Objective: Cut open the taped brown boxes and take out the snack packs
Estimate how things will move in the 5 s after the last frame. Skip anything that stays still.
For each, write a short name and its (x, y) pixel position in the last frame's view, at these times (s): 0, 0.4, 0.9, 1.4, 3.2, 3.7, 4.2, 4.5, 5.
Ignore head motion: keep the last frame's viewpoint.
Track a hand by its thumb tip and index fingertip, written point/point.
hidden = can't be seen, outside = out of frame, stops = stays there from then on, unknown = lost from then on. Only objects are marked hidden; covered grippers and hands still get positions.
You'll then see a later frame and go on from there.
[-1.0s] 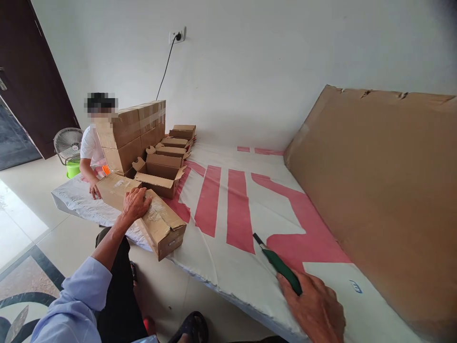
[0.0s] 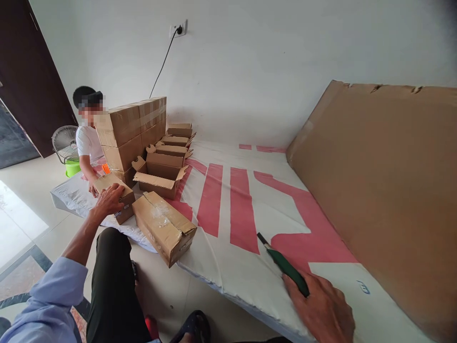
taped brown cardboard box: (164, 227) (164, 227) (176, 234) (178, 234) stops
open empty brown cardboard box: (160, 175) (160, 175) (160, 175) (160, 175) (168, 163) stops
left hand: (121, 202)/(125, 196) (141, 202)/(143, 191) (155, 216)/(148, 210) (151, 212)/(151, 206) (175, 174)/(171, 176) (173, 179)/(171, 177) (178, 176)/(176, 172) (179, 173)/(177, 171) (150, 200)/(152, 200)

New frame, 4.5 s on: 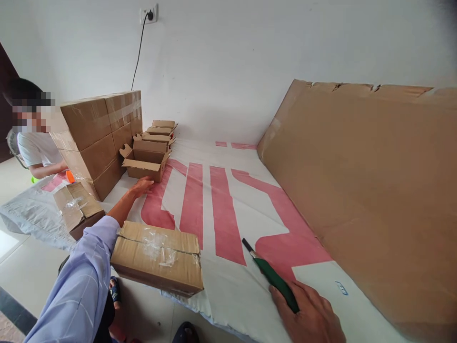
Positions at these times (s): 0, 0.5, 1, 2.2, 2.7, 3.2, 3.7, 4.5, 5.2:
green utility knife: (273, 277) (274, 279) (274, 279) (270, 274) (269, 274) (275, 260) (189, 260) (171, 250) (182, 248)
taped brown cardboard box: (158, 257) (160, 256) (167, 260) (166, 254) (160, 252) (165, 252) (170, 257) stops
left hand: (158, 179)/(155, 176) (120, 222)/(125, 219) (127, 248)/(124, 236) (133, 242)/(138, 234) (133, 239)/(136, 231) (134, 244)/(139, 232) (135, 250)/(142, 238) stops
right hand: (277, 287)/(279, 282) (278, 290)/(281, 285) (278, 290)/(282, 284) (274, 285)/(276, 283) (273, 284)/(275, 281) (282, 272)/(276, 275) (202, 260)/(197, 258) (183, 244)/(189, 254) (193, 244)/(197, 252)

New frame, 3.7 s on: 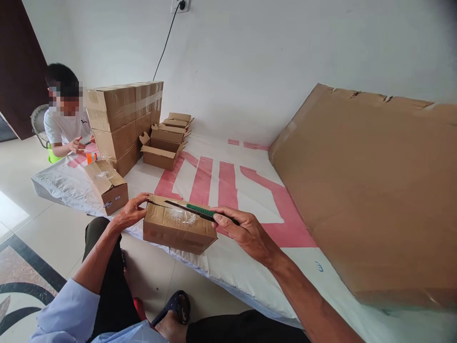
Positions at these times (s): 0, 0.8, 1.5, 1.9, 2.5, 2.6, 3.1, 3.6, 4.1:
green utility knife: (202, 212) (186, 204) (195, 206) (201, 208) (262, 214) (262, 219) (264, 249) (279, 255) (279, 255)
left hand: (155, 211)/(160, 205) (154, 211)/(160, 205) (154, 211)/(160, 205) (155, 212)/(160, 206) (156, 214)/(162, 200) (156, 214)/(162, 200) (154, 215)/(158, 195) (152, 229)/(156, 190) (155, 230)/(159, 190)
right hand: (212, 215)/(205, 218) (198, 203)/(200, 214) (205, 206)/(206, 215) (210, 208)/(209, 218) (269, 218)/(261, 218) (271, 229)/(262, 224) (261, 253)/(265, 249) (207, 226)/(209, 209) (195, 237)/(201, 202)

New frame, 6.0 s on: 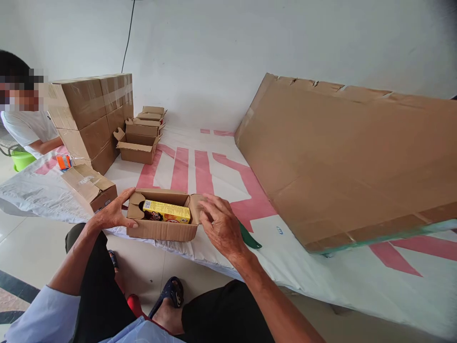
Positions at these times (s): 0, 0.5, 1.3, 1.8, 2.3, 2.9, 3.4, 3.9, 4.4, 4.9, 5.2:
taped brown cardboard box: (163, 216) (161, 217) (160, 219) (159, 221) (159, 223) (160, 225) (176, 226) stops
yellow snack pack: (167, 212) (163, 209) (161, 209) (159, 210) (160, 212) (167, 204) (175, 190) (169, 200) (163, 174) (176, 175) (177, 174)
left hand: (139, 226)/(138, 187) (139, 226)/(139, 187) (138, 227)/(137, 189) (136, 229)/(134, 190) (136, 230)/(134, 190) (139, 228)/(137, 188) (142, 200)/(138, 179) (152, 180)/(154, 177) (145, 184)/(142, 179) (162, 192)/(158, 182) (163, 194)/(159, 184)
right hand: (205, 210)/(194, 203) (177, 213)/(177, 212) (169, 220)/(169, 211) (171, 218)/(167, 212) (169, 219)/(166, 212) (177, 202)/(173, 192) (188, 188)/(184, 183) (178, 181)/(175, 176) (173, 190)/(168, 181) (181, 186)/(173, 177) (182, 183)/(175, 176)

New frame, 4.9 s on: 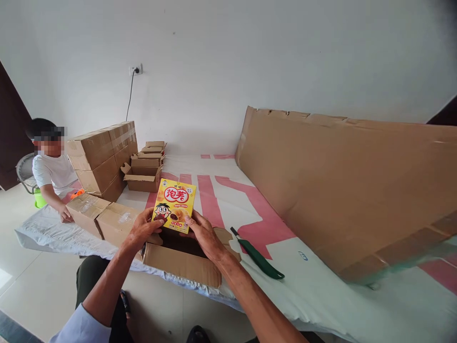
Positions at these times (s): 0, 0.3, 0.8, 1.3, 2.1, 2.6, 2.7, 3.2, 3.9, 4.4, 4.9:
taped brown cardboard box: (184, 257) (184, 257) (184, 257) (184, 257) (184, 257) (184, 257) (184, 257) (184, 257) (184, 257) (188, 246) (196, 210)
yellow snack pack: (174, 205) (175, 204) (177, 206) (175, 205) (178, 203) (178, 204) (178, 203) (179, 203) (179, 202) (240, 195) (199, 193)
left hand: (167, 221)/(164, 211) (168, 222)/(166, 213) (169, 226)/(167, 214) (170, 225)/(170, 216) (169, 224)/(172, 214) (170, 225)/(172, 214) (171, 225)/(173, 215) (171, 223)/(172, 213) (172, 225)/(173, 211) (180, 275)/(184, 265) (169, 219)/(171, 224)
right hand: (183, 214)/(178, 206) (185, 211)/(179, 204) (185, 212)/(179, 207) (186, 212)/(181, 205) (189, 211)/(184, 202) (190, 211)/(185, 203) (190, 211)/(185, 202) (190, 211)/(185, 203) (190, 215)/(189, 209) (246, 208)/(245, 206) unknown

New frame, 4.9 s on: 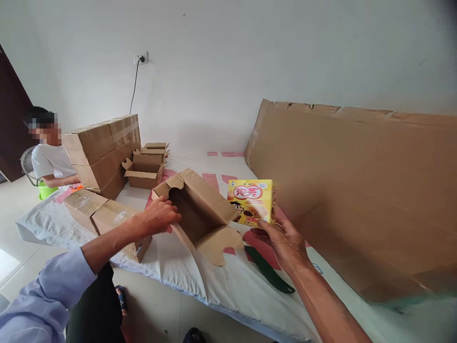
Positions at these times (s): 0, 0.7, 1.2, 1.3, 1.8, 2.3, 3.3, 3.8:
taped brown cardboard box: (196, 214) (136, 191) (138, 192) (138, 193) (137, 191) (141, 185) (148, 175) (145, 177)
yellow snack pack: (201, 193) (165, 190) (160, 186) stops
left hand: (168, 220)/(170, 225) (121, 200)/(125, 201) (127, 198)/(130, 198) (128, 199)/(131, 197) (133, 201)/(133, 197) (137, 192)/(136, 189) (144, 184)/(144, 175) unknown

